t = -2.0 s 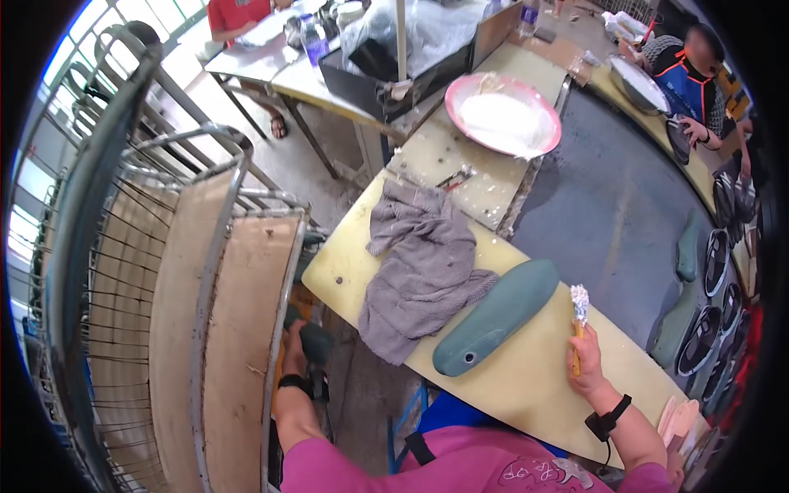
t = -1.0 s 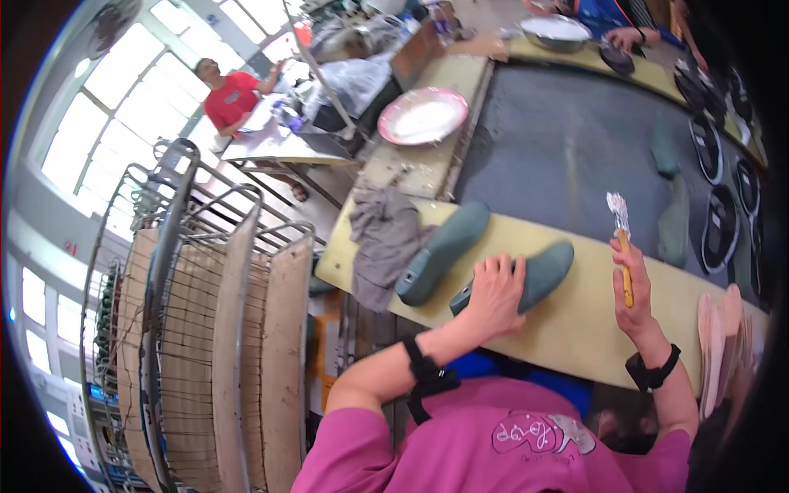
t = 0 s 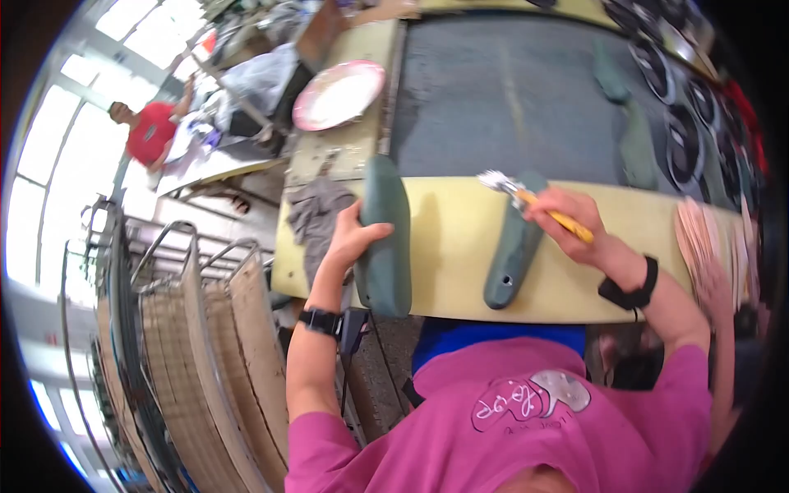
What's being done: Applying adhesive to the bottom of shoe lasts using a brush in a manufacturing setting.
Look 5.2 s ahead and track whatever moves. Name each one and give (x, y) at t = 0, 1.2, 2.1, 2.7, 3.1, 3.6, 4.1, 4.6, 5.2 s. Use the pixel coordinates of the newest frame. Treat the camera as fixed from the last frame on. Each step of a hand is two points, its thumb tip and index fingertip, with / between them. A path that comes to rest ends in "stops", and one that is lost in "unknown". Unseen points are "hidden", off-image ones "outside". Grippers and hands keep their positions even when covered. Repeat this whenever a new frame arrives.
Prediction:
yellow-handled glue brush: (533, 203) (605, 220) (600, 220) (602, 218) (585, 204) (606, 202) (613, 213) (615, 215) (596, 211)
green shoe last: (385, 237) (513, 129) (520, 73) (551, 69) stops
green shoe last: (515, 244) (515, 244) (515, 244) (508, 241) (484, 233) (521, 207) (558, 115) (568, 135) (556, 147)
left hand: (393, 231)/(387, 211) (504, 95)/(495, 100) (534, 118)/(525, 95) (501, 254)/(508, 223) (486, 236)/(480, 201) (512, 208)/(519, 198) (550, 109)/(553, 119) (558, 127)/(551, 122) (536, 124)/(525, 128)
right hand: (537, 217)/(538, 211) (591, 249)/(592, 234) (598, 253)/(594, 241) (598, 241)/(595, 227) (577, 210)/(576, 200) (596, 223)/(597, 216) (596, 242)/(599, 230) (593, 247)/(595, 231) (576, 226)/(575, 215)

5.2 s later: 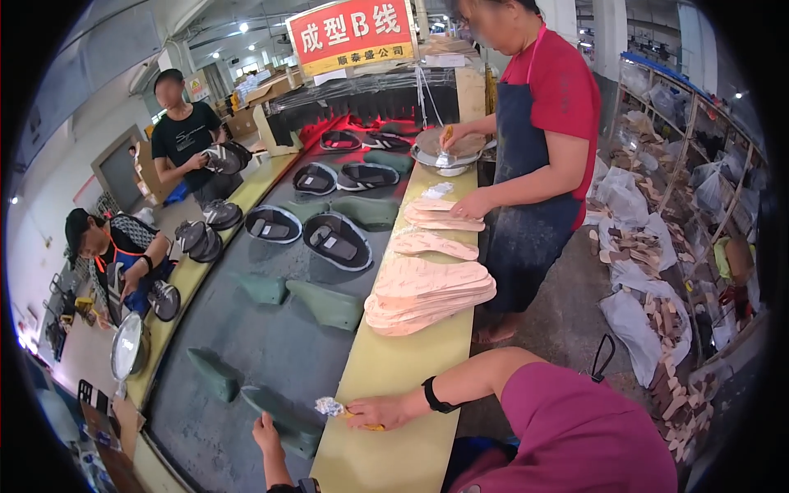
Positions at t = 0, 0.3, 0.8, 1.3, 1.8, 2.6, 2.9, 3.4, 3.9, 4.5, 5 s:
yellow-handled glue brush: (349, 414) (344, 408) (361, 408) (355, 397) (301, 472) outside stops
left hand: (261, 414)/(264, 419) outside outside outside outside outside outside unknown
right hand: (361, 431)/(351, 427) (363, 425)/(351, 422) (391, 422)/(375, 421) (386, 400)/(367, 402) (332, 460)/(314, 468) outside outside outside outside outside outside

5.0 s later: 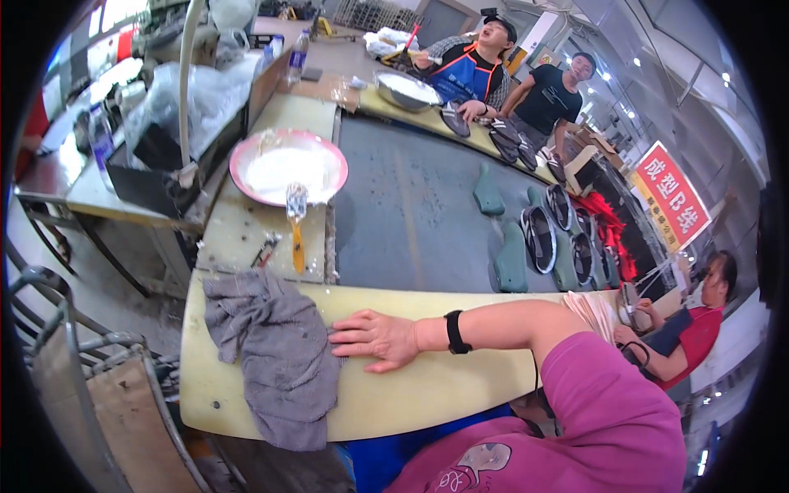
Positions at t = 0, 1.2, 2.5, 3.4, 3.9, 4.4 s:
green shoe last: hidden (450, 429) (458, 336) (452, 339) (485, 331) (485, 331)
green shoe last: hidden hidden hidden hidden (276, 491) (429, 492)
left hand: (234, 447)/(234, 452) (430, 411)/(389, 390) (225, 450)/(220, 442) (275, 373)/(277, 360) outside outside
right hand: (369, 368)/(335, 351) (415, 456)/(403, 365) (459, 345)/(460, 347) (453, 349)/(447, 353) (442, 369)/(428, 350) (447, 445)/(437, 433)

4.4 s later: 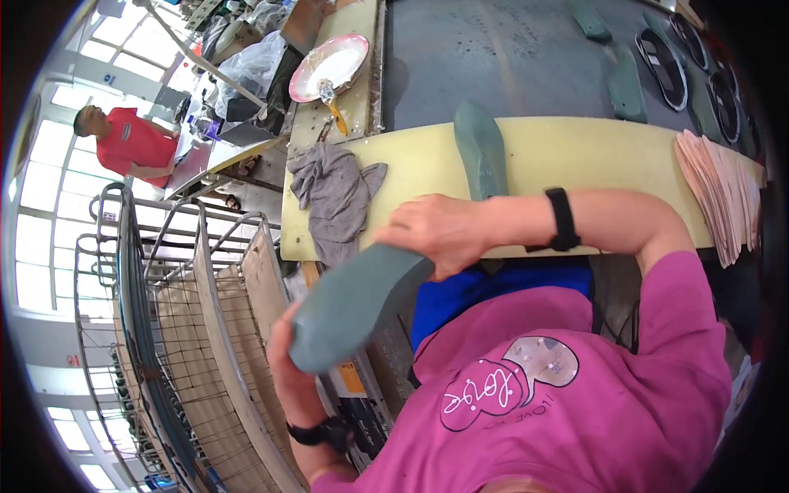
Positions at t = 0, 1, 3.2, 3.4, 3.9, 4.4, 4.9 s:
green shoe last: (357, 303) (474, 161) (481, 161) (497, 152) (500, 157) (498, 156) (488, 154)
green shoe last: hidden hidden (340, 355) (350, 333) (324, 310) hidden hidden
left hand: (283, 324)/(311, 291) (325, 272)/(323, 266) (352, 368)/(350, 369) (351, 342)/(354, 343) (339, 314)/(322, 308) (322, 322)/(307, 313) (282, 307)/(265, 296)
right hand: (425, 275)/(384, 248) (515, 176)/(497, 163) (509, 141)/(493, 140) (524, 145)/(509, 146) (519, 149)/(513, 150) (523, 168)/(514, 164) (518, 178)/(513, 175)

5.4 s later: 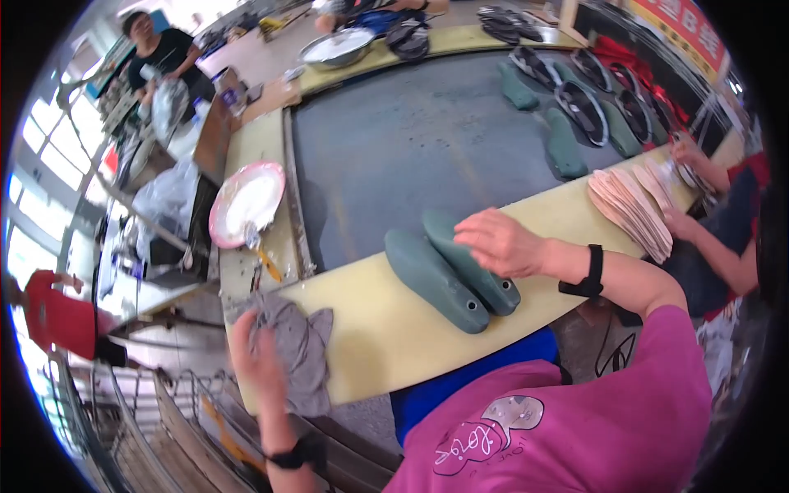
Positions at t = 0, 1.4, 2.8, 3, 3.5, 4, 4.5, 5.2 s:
yellow-handled glue brush: (261, 251) (375, 157) (555, 232) (553, 217) (549, 197) (521, 161) (561, 202) (564, 206)
green shoe last: (472, 261) (472, 261) (472, 261) (472, 261) (453, 275) (464, 262) (499, 205) (499, 175)
green shoe last: (434, 281) (416, 308) (451, 120) (458, 114) stops
left hand: (267, 333)/(253, 312) (423, 294)/(406, 276) (458, 131)/(435, 110) (468, 188)/(452, 172) (446, 293)/(418, 271) (465, 266)/(453, 245) (498, 201)/(492, 200) (480, 142)/(477, 149)
right hand: (478, 255)/(463, 241) (413, 173)/(412, 173) (555, 263)/(549, 245) (553, 247)/(548, 230) (544, 228)/(542, 212) (516, 181)/(511, 182) (555, 231)/(552, 219) (556, 234)/(555, 218)

